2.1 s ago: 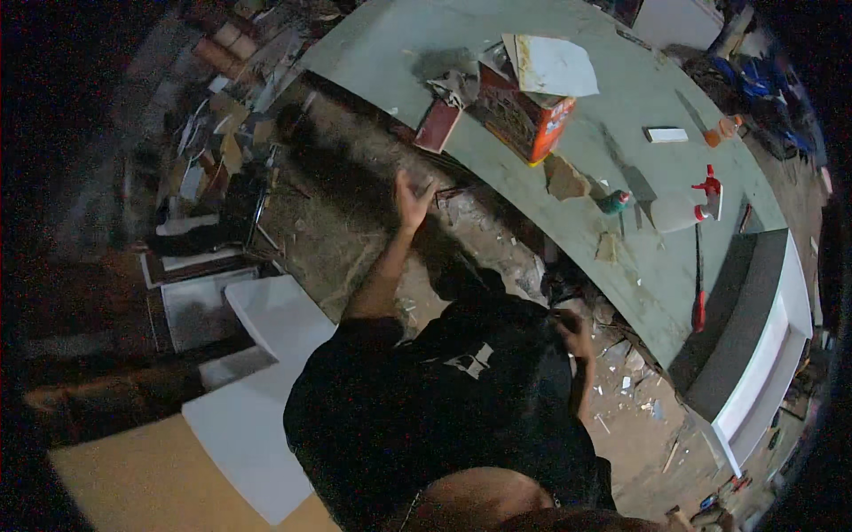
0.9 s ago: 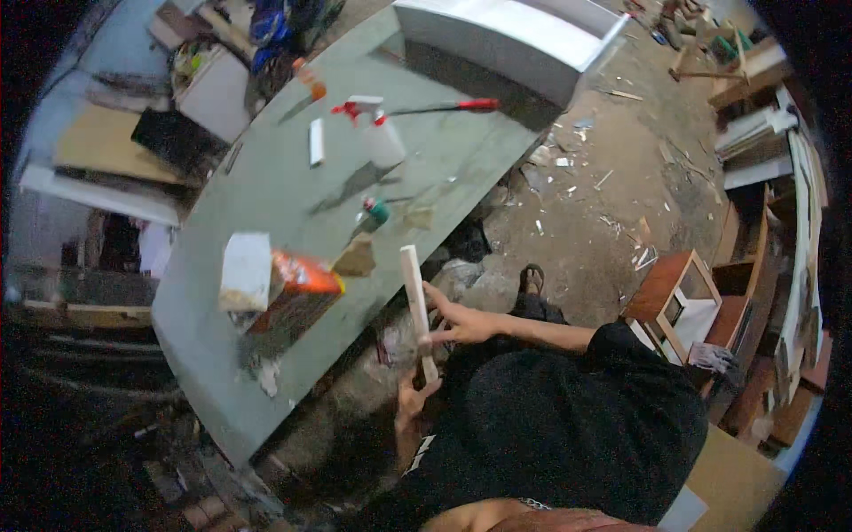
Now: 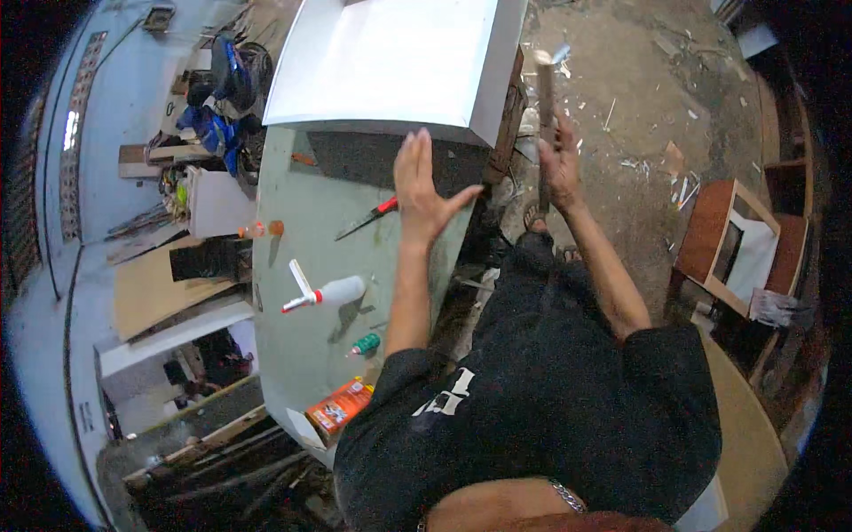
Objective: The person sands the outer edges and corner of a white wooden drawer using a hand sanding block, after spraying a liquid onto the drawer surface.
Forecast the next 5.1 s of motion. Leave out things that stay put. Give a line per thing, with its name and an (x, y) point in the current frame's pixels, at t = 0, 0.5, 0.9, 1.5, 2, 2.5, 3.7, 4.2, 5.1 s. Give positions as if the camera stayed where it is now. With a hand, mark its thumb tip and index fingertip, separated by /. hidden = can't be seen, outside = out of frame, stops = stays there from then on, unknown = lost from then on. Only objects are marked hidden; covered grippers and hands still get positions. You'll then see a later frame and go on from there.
flat wooden sanding block: (546, 130) (468, 92) (482, 78) (452, 127) (449, 136) (450, 124) hidden hidden (467, 28)
left hand: (475, 182)/(440, 138) (455, 149)/(460, 126) (460, 152)/(464, 123) (455, 149)/(456, 119) (453, 155)/(458, 125) (455, 155)/(462, 125) (483, 141)/(476, 113) stops
right hand: (539, 143)/(553, 111) (467, 115)/(473, 75) (473, 109)/(485, 66) (453, 131)/(458, 90) (447, 133)/(446, 95) (453, 127)/(450, 89) (491, 31)/(501, 9) (479, 1)/outside (477, 49)/(475, 17)

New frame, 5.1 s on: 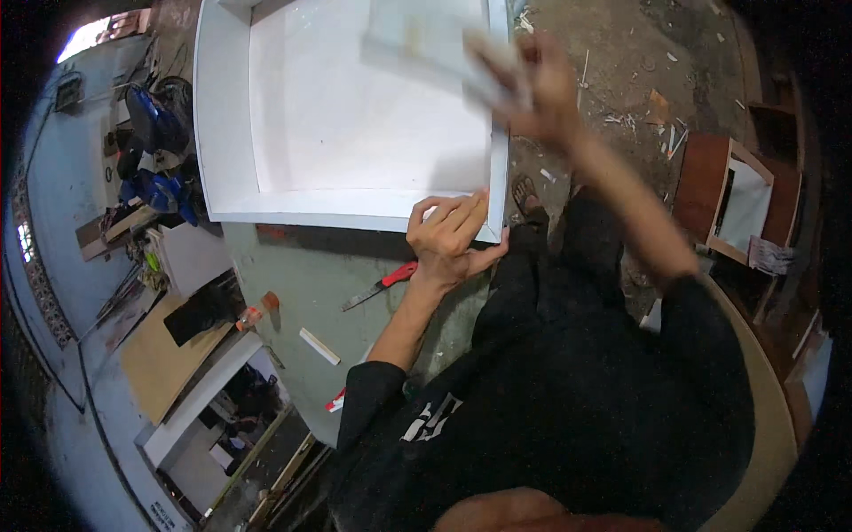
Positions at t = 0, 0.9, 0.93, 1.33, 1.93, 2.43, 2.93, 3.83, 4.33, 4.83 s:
flat wooden sanding block: (453, 53) (466, 153) (468, 152) outside (471, 138) (461, 105) (460, 63) (465, 66) (476, 115) outside
white wooden drawer: (353, 106) (351, 95) (352, 94) (353, 90) (364, 79) (358, 102) (343, 122) (347, 96) (354, 60) (358, 41)
left hand: (503, 226)/(490, 195) (500, 227)/(485, 195) (501, 227)/(486, 195) (495, 231)/(483, 200) (493, 241)/(480, 209) (497, 230)/(484, 198) (504, 226)/(490, 194) (504, 231)/(489, 194) (502, 227)/(489, 195) (506, 238)/(471, 174)
right hand: (480, 95)/(472, 44) (476, 130)/(467, 86) (481, 148)/(468, 106) (483, 60)/(479, 13) (488, 134)/(466, 99) (487, 129)/(473, 89) (481, 102)/(483, 58) (479, 117)/(476, 69) (489, 120)/(479, 76) unknown

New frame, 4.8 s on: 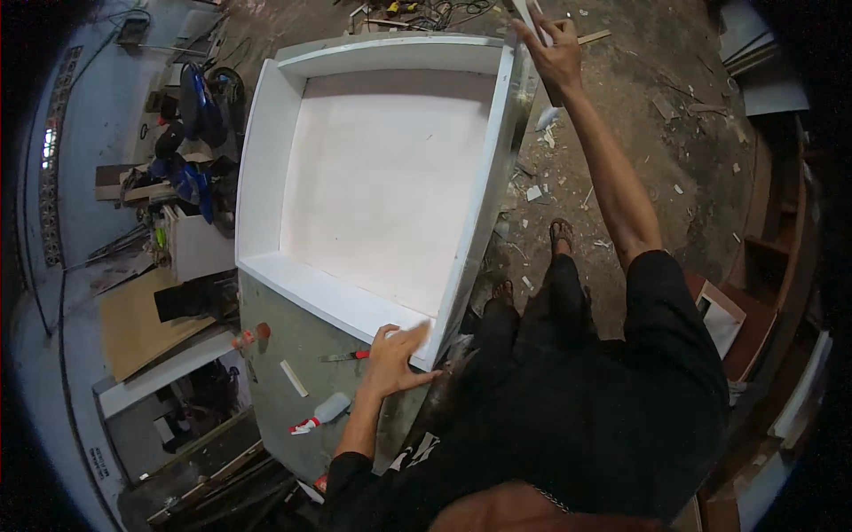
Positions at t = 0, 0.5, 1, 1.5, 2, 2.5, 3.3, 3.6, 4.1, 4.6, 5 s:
flat wooden sanding block: (538, 37) (476, 91) (508, 57) (517, 50) (525, 44) (516, 36) (500, 24) (514, 5) (486, 46) (480, 97) (479, 101)
white wooden drawer: (379, 186) (384, 181) (386, 174) (390, 167) (392, 158) (385, 171) (387, 148) (391, 141) (381, 148) stops
left hand: (442, 366)/(430, 319) (481, 264)/(468, 238) (478, 268)/(467, 238) (480, 266)/(469, 237) (477, 264)/(465, 237) (476, 266)/(459, 240) (495, 195)/(483, 168) (496, 197)/(487, 175) (494, 197)/(483, 174) stops
right hand: (513, 25)/(527, 6) (491, 130)/(492, 95) (493, 72)/(500, 40) (497, 51)/(504, 26) (494, 60)/(501, 30) (500, 41)/(511, 12) (492, 73)/(503, 39) (497, 40)/(508, 5) (490, 88)/(495, 51) (482, 117)/(482, 78) (484, 121)/(479, 83)

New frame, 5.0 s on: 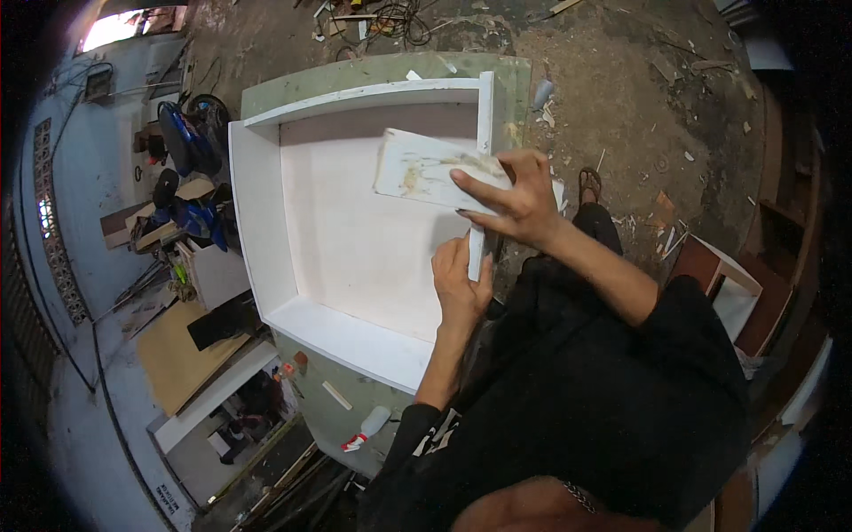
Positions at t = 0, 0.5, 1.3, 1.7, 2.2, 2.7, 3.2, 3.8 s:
flat wooden sanding block: (458, 174) (458, 55) (456, 175) (464, 206) (452, 113) (557, 78) (456, 93) (449, 93)
white wooden drawer: (369, 223) (368, 228) (367, 233) (365, 237) (360, 246) (376, 227) (372, 221) (367, 218)
right hand: (467, 194)/(455, 156) (467, 96)/(463, 52) (469, 189)/(457, 150) (470, 222)/(454, 192) (467, 139)/(460, 98) (532, 42)/(540, 19) (465, 147)/(457, 104) (467, 127)/(460, 84)

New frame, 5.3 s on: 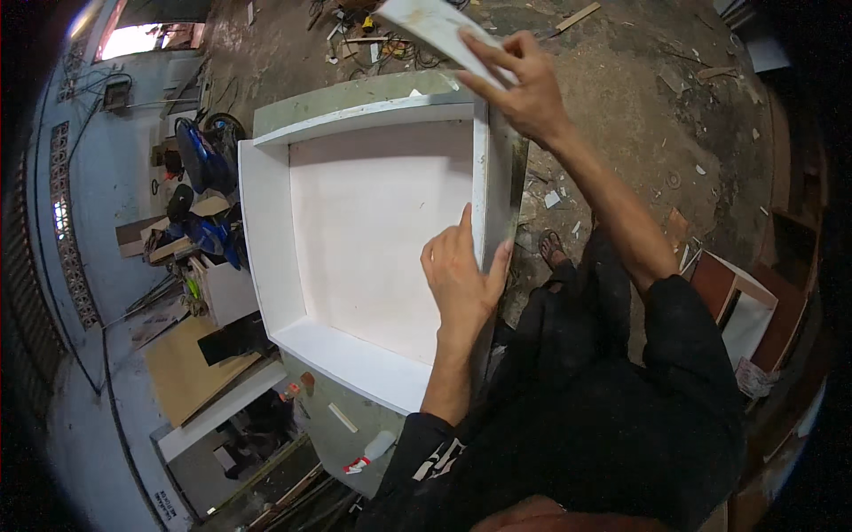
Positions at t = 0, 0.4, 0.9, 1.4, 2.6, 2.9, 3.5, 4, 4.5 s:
flat wooden sanding block: (463, 43) (471, 42) (530, 36) (466, 35) (456, 200) (462, 247) (455, 179) (436, 348) (430, 358)
white wooden drawer: (369, 239) (373, 239) (370, 239) (372, 243) (371, 270) (375, 278) (373, 301) (376, 340) (367, 368)
left hand: (500, 244)/(470, 213) (500, 235)/(476, 209) (498, 231)/(472, 203) (500, 232)/(474, 204) (508, 318)/(469, 285) (512, 319)/(473, 279) (480, 370)/(445, 330) (439, 430)/(457, 407) (452, 443)/(453, 403)
right hand: (465, 77)/(464, 38) (457, 87)/(460, 45) (496, 35)/(503, 12) (455, 70)/(452, 34) (476, 218)/(461, 179) (473, 268)/(466, 236) (458, 217)/(459, 178) (458, 348)/(442, 338) (447, 371)/(443, 356)

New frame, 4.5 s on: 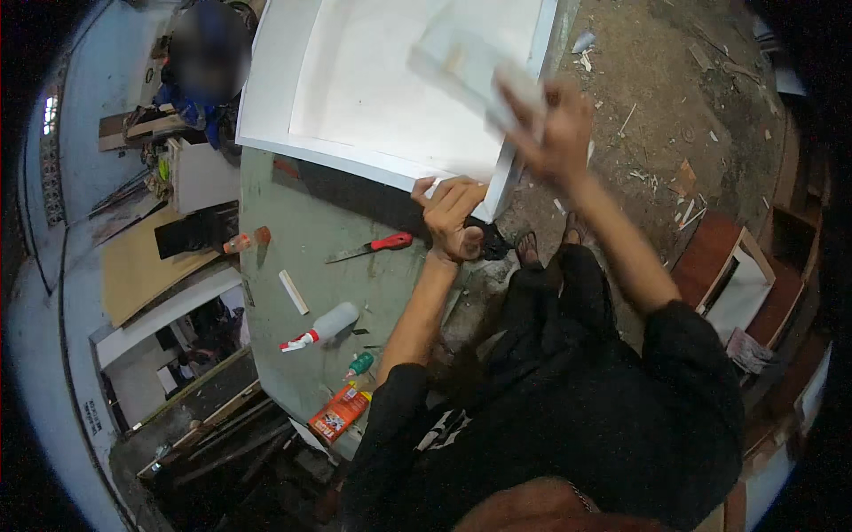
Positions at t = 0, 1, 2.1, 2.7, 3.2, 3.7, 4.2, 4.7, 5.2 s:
flat wooden sanding block: (490, 77) (560, 88) (509, 130) (656, 240) (626, 265) (546, 191) (685, 144) (675, 137) (668, 83)
white wooden drawer: (397, 73) (394, 97) (383, 112) (408, 98) (405, 89) (411, 106) (405, 116) (403, 103) (401, 73)
left hand: (491, 231)/(488, 190) (475, 194)/(480, 170) (479, 187)/(477, 169) (512, 204)/(476, 170) (488, 202)/(467, 163) (397, 141)/(391, 137) (402, 145)/(396, 140) (395, 167)/(394, 151) (516, 168)/(498, 154)
right hand: (503, 112)/(510, 72) (523, 99)/(540, 66) (499, 171)/(522, 136) (664, 236)/(669, 226) (631, 262)/(642, 250) (535, 207)/(562, 172) (688, 128)/(694, 116) (683, 121)/(675, 118) (671, 66)/(664, 68)

